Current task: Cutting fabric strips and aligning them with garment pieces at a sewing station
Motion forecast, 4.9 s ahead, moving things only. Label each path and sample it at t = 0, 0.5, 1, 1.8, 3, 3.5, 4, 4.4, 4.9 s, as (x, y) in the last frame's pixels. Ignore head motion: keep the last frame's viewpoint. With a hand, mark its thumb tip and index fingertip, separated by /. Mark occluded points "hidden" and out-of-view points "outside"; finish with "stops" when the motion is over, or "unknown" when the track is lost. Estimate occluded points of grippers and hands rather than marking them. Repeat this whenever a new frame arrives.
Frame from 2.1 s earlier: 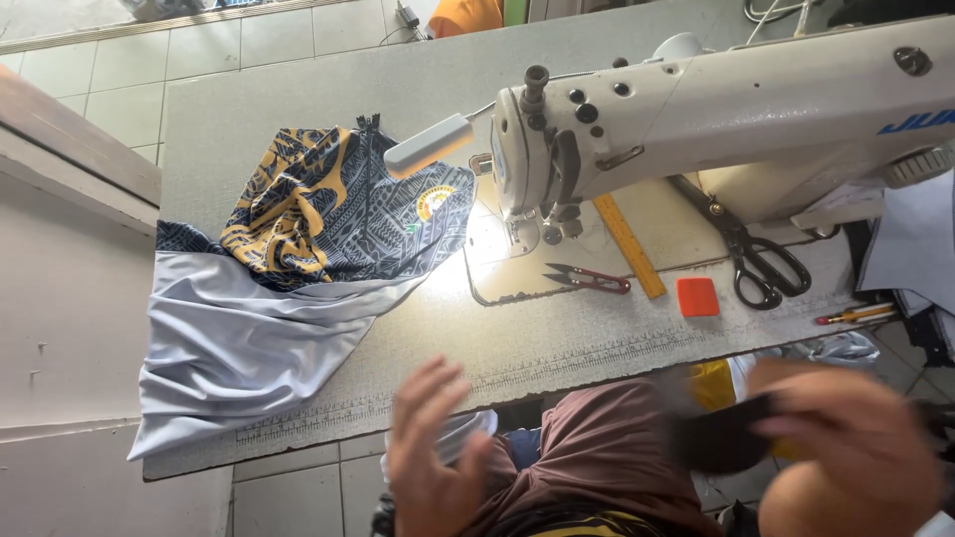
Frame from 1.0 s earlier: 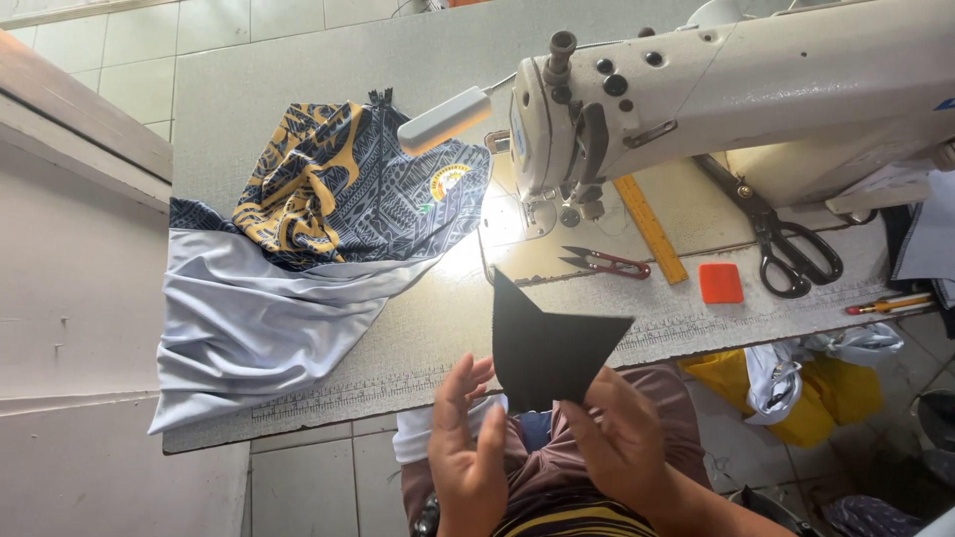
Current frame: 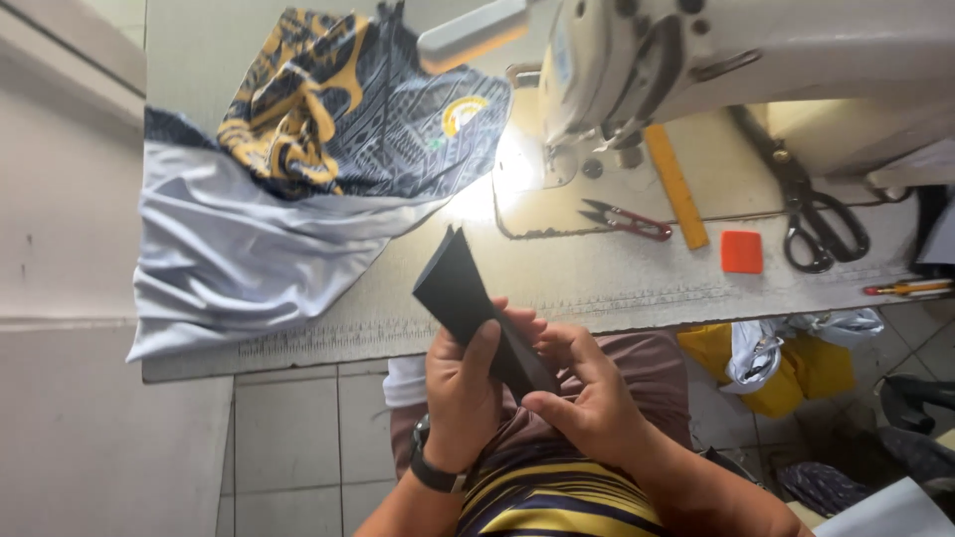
black and grey fabric strip: (480, 321) (485, 333) (482, 335) (560, 341) (601, 337) (593, 340) (601, 346) (628, 334) (600, 332)
left hand: (491, 326)/(503, 308) (483, 324)/(507, 319) (451, 312)/(463, 305) (494, 362)/(498, 394) (536, 401)/(542, 393) (533, 404)/(538, 417) (554, 419)/(537, 428) (581, 417)/(558, 440) (576, 379)/(569, 394)
right hand: (528, 401)/(535, 342) (532, 390)/(526, 402) (539, 378)/(536, 376) (659, 308)/(664, 304) (687, 271)/(687, 281) (678, 274)/(670, 272) (669, 282)/(668, 293) (690, 257)/(683, 288) (637, 282)/(631, 287)

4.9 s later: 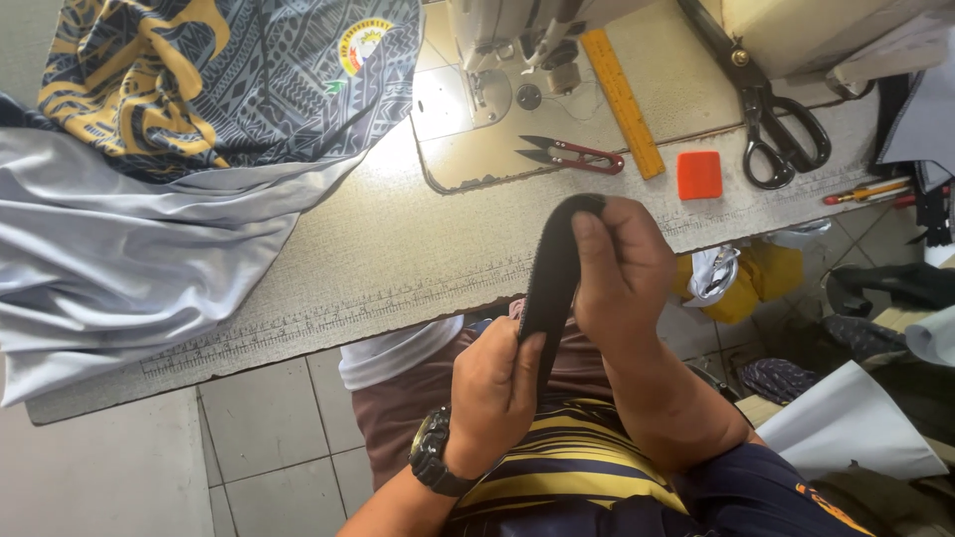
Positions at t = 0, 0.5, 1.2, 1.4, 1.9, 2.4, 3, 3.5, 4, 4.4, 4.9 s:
black and grey fabric strip: (552, 283) (427, 276) (398, 266) (336, 234) (292, 179) (288, 184) (304, 185) (351, 212) (374, 231) (364, 271) (384, 282)
large black tailor's scissors: (754, 88) (762, 86) (792, 100) (765, 221) (542, 398) (531, 398) (514, 392) (500, 388) (500, 394) (502, 411) (496, 409)
left hand: (532, 338)/(527, 354) (430, 320)/(439, 348) (402, 297)/(418, 316) (345, 265)/(369, 255) (300, 202)/(332, 204) (301, 222)/(354, 228) (322, 232)/(376, 234) (365, 261)/(407, 266) (378, 270)/(419, 265) (325, 254)/(369, 280) (348, 269)/(390, 278)
right hand: (587, 222)/(582, 228) (785, 153)/(786, 131) (782, 174)/(807, 112) (751, 310)/(773, 224) (606, 480)/(537, 397) (591, 483)/(523, 400) (544, 477)/(508, 394) (540, 475)/(494, 395) (528, 475)/(490, 399) (532, 492)/(499, 415) (523, 487)/(491, 413)

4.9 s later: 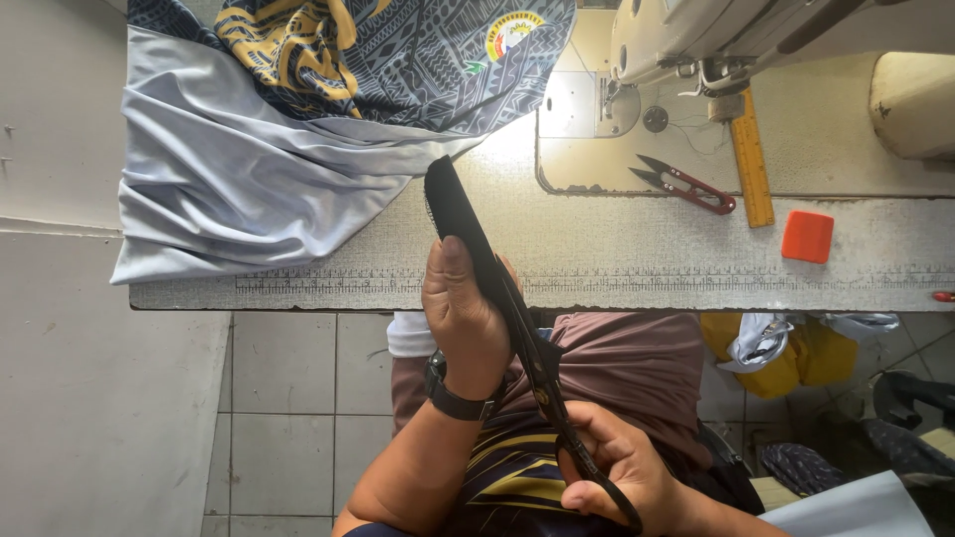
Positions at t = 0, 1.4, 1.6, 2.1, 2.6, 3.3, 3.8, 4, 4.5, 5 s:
black and grey fabric strip: (480, 261) (491, 289) (490, 296) (506, 279) (505, 272) (508, 275) stops
large black tailor's scissors: (555, 412) (569, 395) (577, 404) (613, 406) (600, 388) (600, 385) (603, 380) stops
left hand: (452, 240)/(485, 258) (460, 259)/(539, 254) (467, 262)/(507, 250) (483, 240)/(464, 277) (482, 238)/(452, 281) (488, 248)/(462, 293) (494, 251)/(456, 294) (493, 251)/(459, 295) (493, 254)/(464, 299) (502, 252)/(477, 296)
right hand: (565, 495)/(539, 415) (607, 484)/(552, 406) (621, 488)/(564, 414) (633, 492)/(604, 403) (607, 460)/(585, 379) (603, 454)/(586, 375) (607, 449)/(593, 370) stops

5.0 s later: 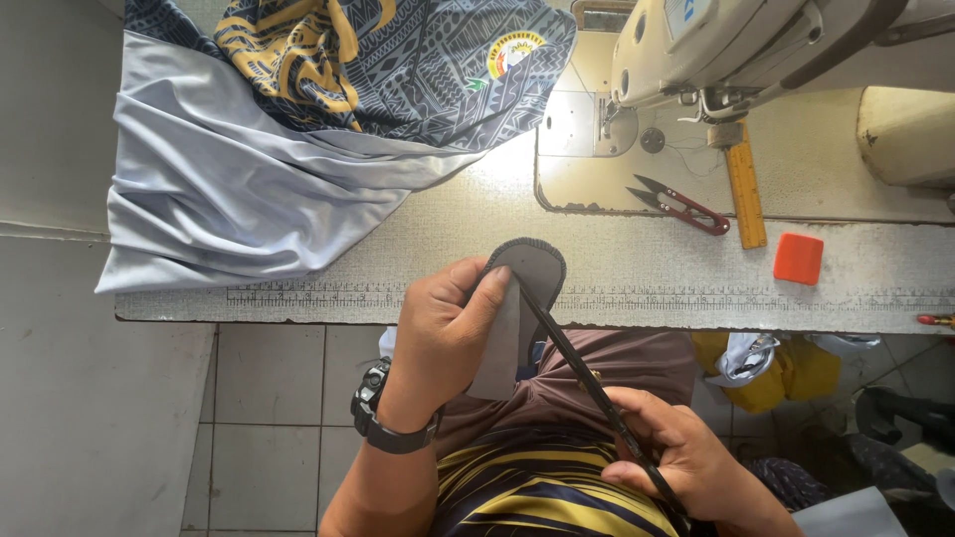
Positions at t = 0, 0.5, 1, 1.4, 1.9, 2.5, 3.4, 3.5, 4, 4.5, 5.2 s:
black and grey fabric strip: (515, 295) (530, 284) (545, 268) (543, 282) (543, 281) (543, 280) (544, 280) (532, 282) (525, 287) stops
large black tailor's scissors: (603, 400) (593, 401) (571, 398) (568, 397) (566, 396) (565, 395) (567, 395) (572, 398) (583, 405) (591, 410) (601, 408)
left hand: (501, 272)/(475, 316) (497, 259)/(496, 279) (492, 253)/(491, 276) (495, 251)/(497, 273) (492, 255)/(497, 272) (492, 258)/(496, 274) (498, 257)/(500, 277) (501, 260)/(502, 278) (502, 268)/(507, 289) (507, 270)/(503, 295) (500, 273)/(501, 279)
right hand: (602, 470)/(590, 392) (607, 482)/(579, 401) (571, 473)/(570, 394) (562, 472)/(568, 392) (554, 470)/(564, 391) (552, 471)/(563, 393) (563, 478)/(564, 393) (569, 479)/(569, 395) (590, 488)/(579, 402) (597, 484)/(587, 400) (602, 477)/(588, 398)

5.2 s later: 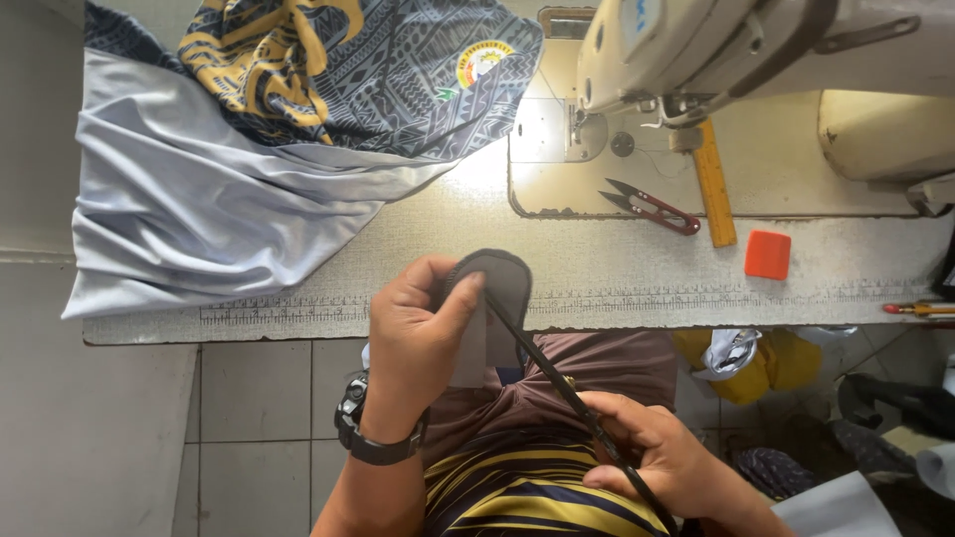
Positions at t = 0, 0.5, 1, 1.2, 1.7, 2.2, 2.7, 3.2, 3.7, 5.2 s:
black and grey fabric strip: (495, 292) (483, 308) (507, 333) (523, 337) (567, 340) (550, 318) (525, 327) (540, 313) (557, 314) (560, 280)
large black tailor's scissors: (579, 409) (784, 312) (833, 213) (836, 206) stops
left hand: (474, 279)/(475, 285) (451, 289)/(450, 286) (501, 330)/(505, 325) (520, 339)/(529, 331) (543, 320)/(551, 314) (522, 304)/(546, 298) (521, 306)/(545, 294) (539, 312)/(547, 307) (539, 307)/(543, 328) (545, 244)/(570, 210)
right hand: (584, 478)/(569, 399) (750, 382)/(769, 318) (796, 271)/(843, 201) (820, 268)/(851, 195) (598, 367)/(597, 357) (547, 377)/(540, 339) (586, 379)/(593, 347) (618, 332)/(641, 340) (557, 384)/(543, 372) (568, 279)/(566, 257)

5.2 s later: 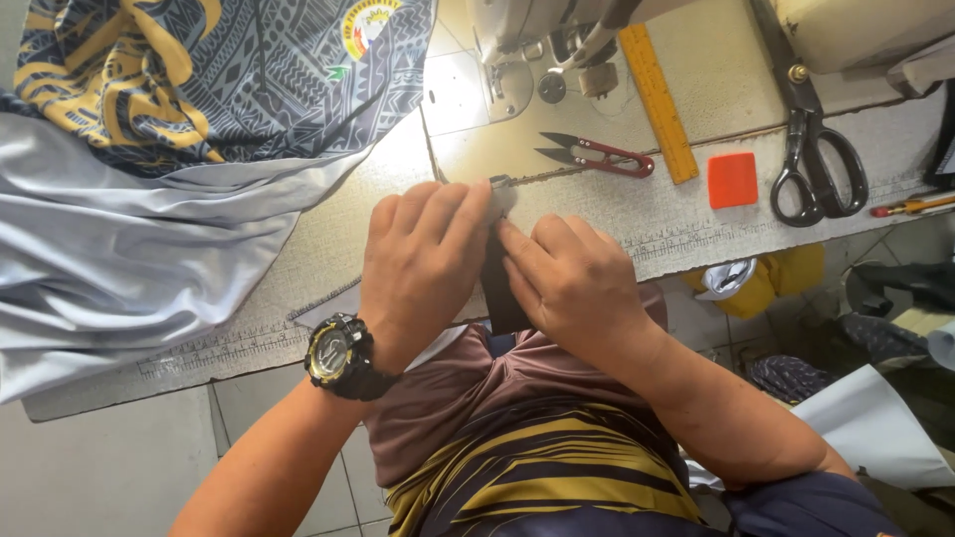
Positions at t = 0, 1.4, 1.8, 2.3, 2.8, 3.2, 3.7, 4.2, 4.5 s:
black and grey fabric strip: (498, 261) (499, 262) (480, 282) (474, 287) (483, 272) (503, 237) (498, 213) (500, 203) (497, 199)
red thread snips: (598, 155) (626, 120) (651, 104) stops
yellow ruler: (658, 104) (673, 92) (681, 97) stops
left hand: (476, 224)/(490, 183) (483, 250)/(484, 218) (481, 274)/(460, 244) (474, 279)/(454, 245) (483, 263)/(465, 224) (499, 208)/(485, 166) (488, 160)/(487, 108) (491, 151)/(483, 99) (478, 137)/(460, 91)
right hand: (507, 259)/(502, 233) (582, 184)/(591, 144) (437, 147)/(439, 69) (539, 178)/(563, 139) (560, 70)/(588, 85) (523, 175)/(510, 155) (518, 122)/(501, 86) stops

